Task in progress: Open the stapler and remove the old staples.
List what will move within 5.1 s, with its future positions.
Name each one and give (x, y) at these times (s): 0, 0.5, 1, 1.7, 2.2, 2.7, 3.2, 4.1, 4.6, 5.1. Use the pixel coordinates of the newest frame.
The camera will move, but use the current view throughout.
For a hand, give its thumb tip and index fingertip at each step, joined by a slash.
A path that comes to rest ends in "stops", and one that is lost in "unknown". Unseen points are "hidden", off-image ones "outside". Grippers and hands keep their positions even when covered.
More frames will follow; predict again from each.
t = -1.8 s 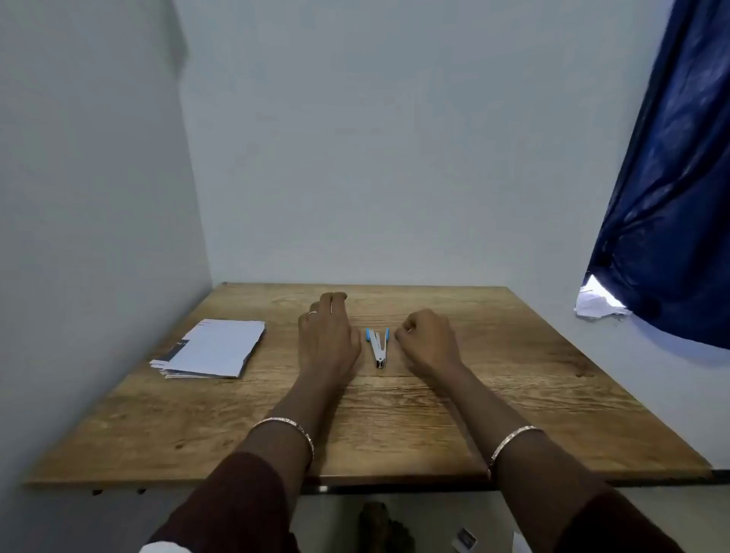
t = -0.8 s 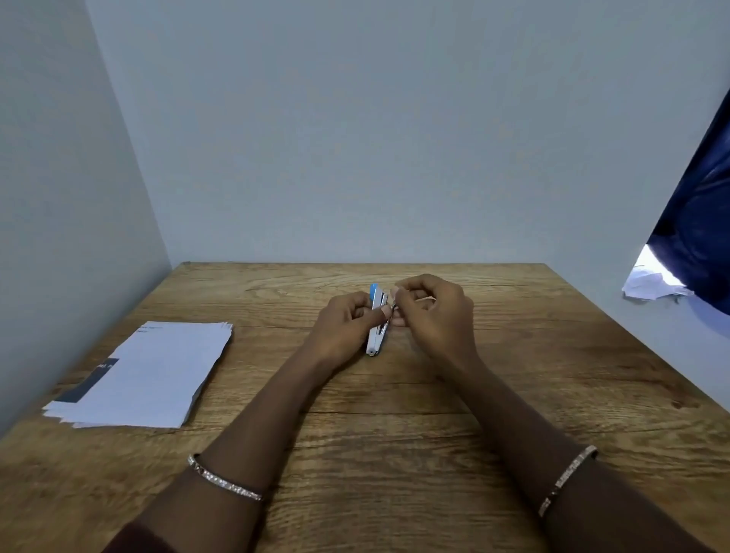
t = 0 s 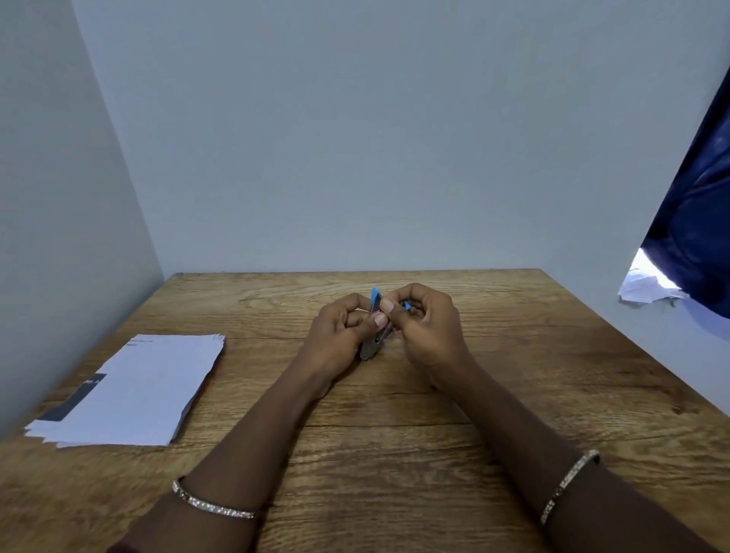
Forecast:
metal stapler with blue tips: (378, 325) (363, 313) (364, 308) (365, 350) (365, 346) (363, 347) (362, 345) (371, 341) (378, 333) (376, 340)
left hand: (384, 316)/(382, 318) (343, 287)/(343, 289) (348, 272)/(385, 303) (385, 316)/(412, 341) (373, 308)/(385, 330) (370, 309)/(388, 330) (369, 307)/(386, 335) (379, 302)/(394, 319) (380, 295)/(400, 311) (380, 303)/(402, 310)
right hand: (384, 302)/(384, 304) (408, 288)/(405, 291) (407, 295)/(411, 272) (400, 298)/(399, 269) (394, 311)/(377, 287) (390, 313)/(375, 303) (374, 303)/(379, 303) (382, 311)/(390, 303) (380, 303)/(400, 296) (382, 304)/(389, 297)

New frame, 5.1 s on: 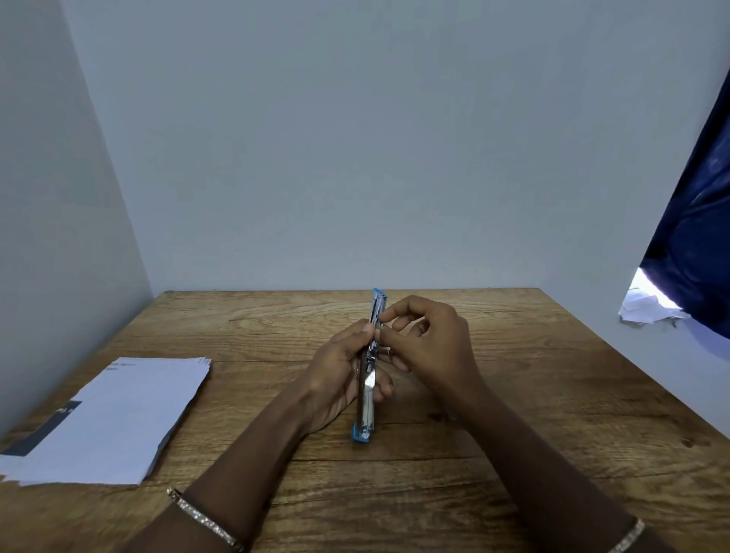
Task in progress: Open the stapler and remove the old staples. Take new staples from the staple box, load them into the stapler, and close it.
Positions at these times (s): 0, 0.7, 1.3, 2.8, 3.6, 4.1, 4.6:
metal stapler with blue tips: (370, 365) (370, 372) (363, 368) (349, 371) (335, 367) stops
small blue staple box: (456, 398) (456, 398) (456, 398) (426, 346) (374, 328) (367, 323) (365, 320)
left hand: (373, 325)/(397, 333) (376, 332)/(398, 343) (365, 329)/(391, 342) (380, 340)/(385, 331) (361, 315)/(361, 322) (356, 318)/(351, 321) (354, 314)/(348, 316)
right hand: (376, 326)/(383, 320) (381, 343)/(388, 336) (409, 314)/(415, 315) (415, 369)/(419, 327) (381, 343)/(388, 323) (406, 341)/(400, 335) (401, 326)/(397, 324)

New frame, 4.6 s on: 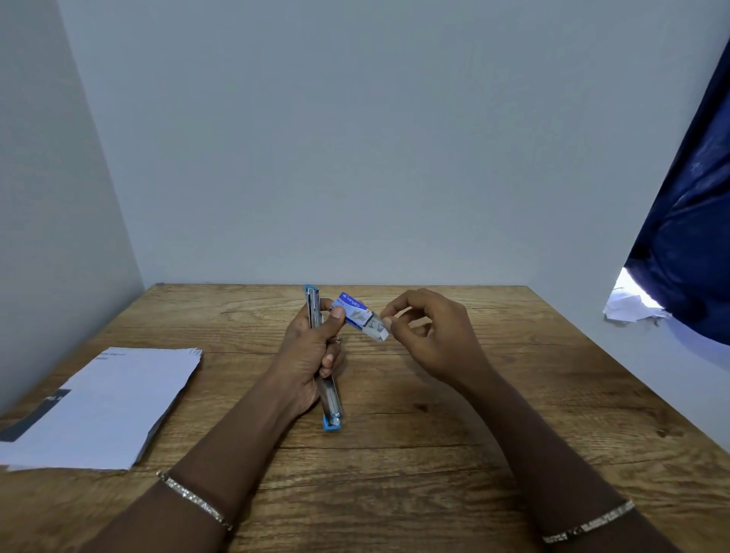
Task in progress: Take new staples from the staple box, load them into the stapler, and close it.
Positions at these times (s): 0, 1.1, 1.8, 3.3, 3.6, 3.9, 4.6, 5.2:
strip of new staples: hidden hidden hidden (382, 327) (395, 302) hidden hidden hidden
left hand: (345, 307)/(338, 309) (353, 313)/(347, 314) (352, 316)/(348, 316) (350, 319)/(346, 324) (341, 319)/(344, 324) (328, 318)/(353, 317) (341, 315)/(345, 309) (347, 314)/(347, 305)
right hand: (391, 319)/(386, 317) (384, 339)/(377, 338) (380, 335)/(377, 330) (382, 325)/(389, 328) (394, 302)/(402, 305) (371, 333)/(361, 320) (387, 329)/(372, 321) (392, 338)/(383, 335)

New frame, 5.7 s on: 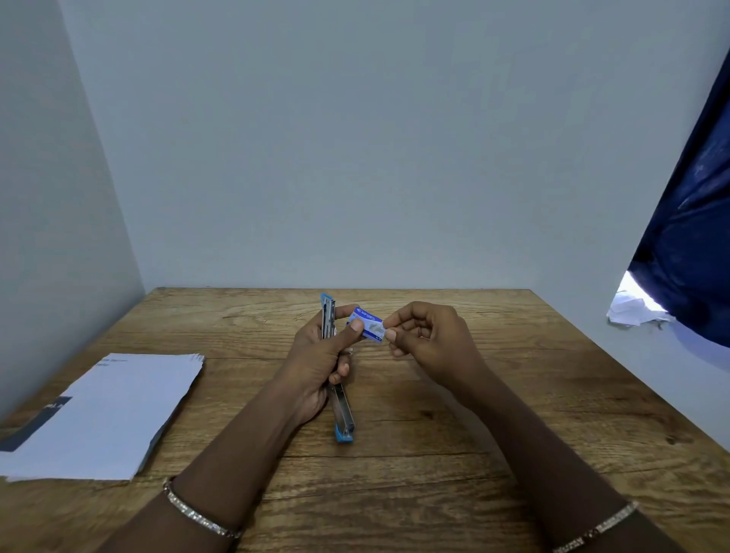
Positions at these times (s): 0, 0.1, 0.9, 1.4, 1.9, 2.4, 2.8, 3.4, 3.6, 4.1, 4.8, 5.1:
metal stapler with blue tips: (334, 368) (335, 368) (344, 378) (346, 378) (337, 376) (354, 384) (359, 388) (366, 395) (364, 394) (362, 392) (363, 385) (363, 383)
small blue staple box: (367, 324) (368, 324) (393, 340) (414, 343) (447, 362) hidden hidden hidden hidden hidden hidden hidden
strip of new staples: hidden hidden hidden hidden hidden (375, 332) (370, 358) (373, 364) (371, 363) (366, 360) hidden hidden
left hand: (361, 320)/(358, 310) (361, 321)/(358, 310) (380, 333)/(377, 328) (379, 330)/(377, 337) (335, 307)/(351, 332) (356, 320)/(394, 334) (362, 326)/(401, 338) (369, 331)/(403, 344) (366, 331)/(402, 339) (363, 328)/(391, 332) (370, 331)/(402, 340) (378, 337)/(406, 350)
right hand: (391, 332)/(388, 326) (390, 331)/(390, 324) (406, 331)/(402, 330) (423, 329)/(419, 331) (457, 345)/(453, 348) (376, 336)/(375, 327) (371, 347)/(369, 338) (370, 352)/(371, 341) (374, 354)/(370, 339) (390, 347)/(367, 351) (395, 344)/(373, 336) (399, 345)/(381, 333)

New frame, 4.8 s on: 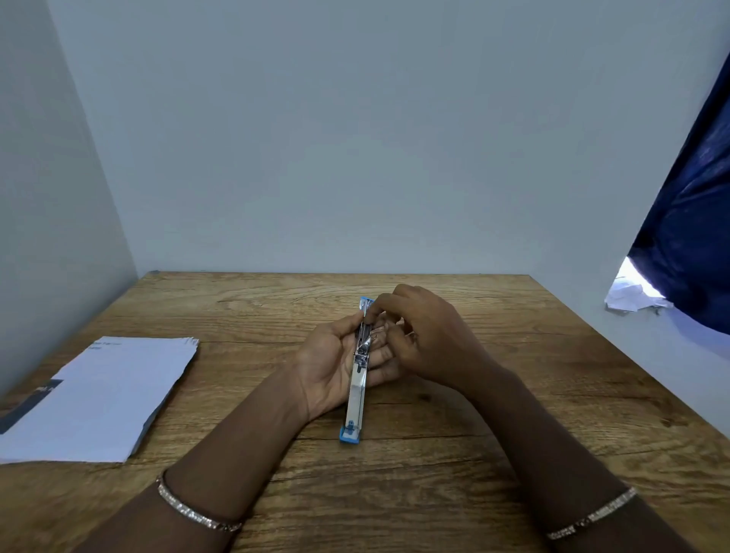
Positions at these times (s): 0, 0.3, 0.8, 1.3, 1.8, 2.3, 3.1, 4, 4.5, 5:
metal stapler with blue tips: (359, 368) (360, 367) (356, 364) (356, 366) (356, 362) (341, 340) (369, 307) (378, 299) (377, 325) (371, 346)
left hand: (367, 314)/(399, 324) (375, 321)/(403, 333) (375, 326)/(409, 337) (369, 322)/(397, 325) (367, 320)/(398, 324) (328, 299)/(347, 294) (360, 296)/(384, 295) (365, 299)/(367, 274) (329, 295)/(339, 292) (321, 307)/(336, 303)
right hand: (392, 327)/(370, 320) (396, 329)/(378, 317) (415, 313)/(397, 297) (363, 336)/(374, 319) (394, 307)/(391, 301) (355, 364)/(342, 316) (371, 306)/(379, 289) (370, 307)/(371, 298) (365, 324)/(387, 339) (359, 339)/(380, 340)

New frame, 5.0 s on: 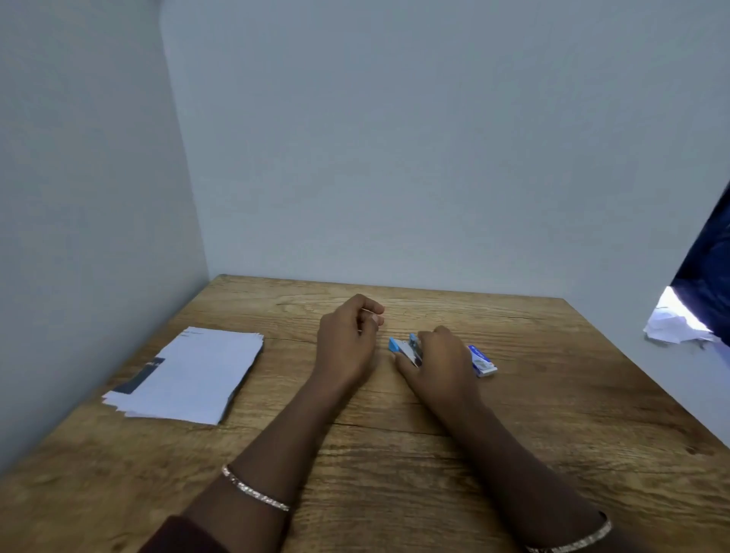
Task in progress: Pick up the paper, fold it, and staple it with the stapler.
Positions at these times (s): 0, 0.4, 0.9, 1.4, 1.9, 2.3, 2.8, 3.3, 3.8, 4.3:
metal stapler with blue tips: (408, 352) (419, 366) stops
white sheet of paper: (194, 374) (194, 374) (196, 360) (329, 335) (385, 312) (397, 308) (390, 311) (388, 323) (390, 326) (380, 314)
left hand: (367, 316)/(380, 313) (301, 347)/(294, 332) (206, 377)/(212, 378) (302, 361)/(301, 370) (362, 312)/(351, 301) (375, 299)/(360, 264) (379, 313)/(377, 285) (374, 303)/(367, 306) (389, 321)/(384, 312) (380, 315)/(375, 305)
right hand: (397, 346)/(416, 349) (347, 363)/(348, 339) (346, 379)/(336, 375) (330, 348)/(312, 366) (403, 306)/(409, 290) (414, 299)/(416, 291) (406, 319)/(415, 285) (410, 305)/(415, 314) (415, 292)/(412, 319) (406, 311)/(402, 324)

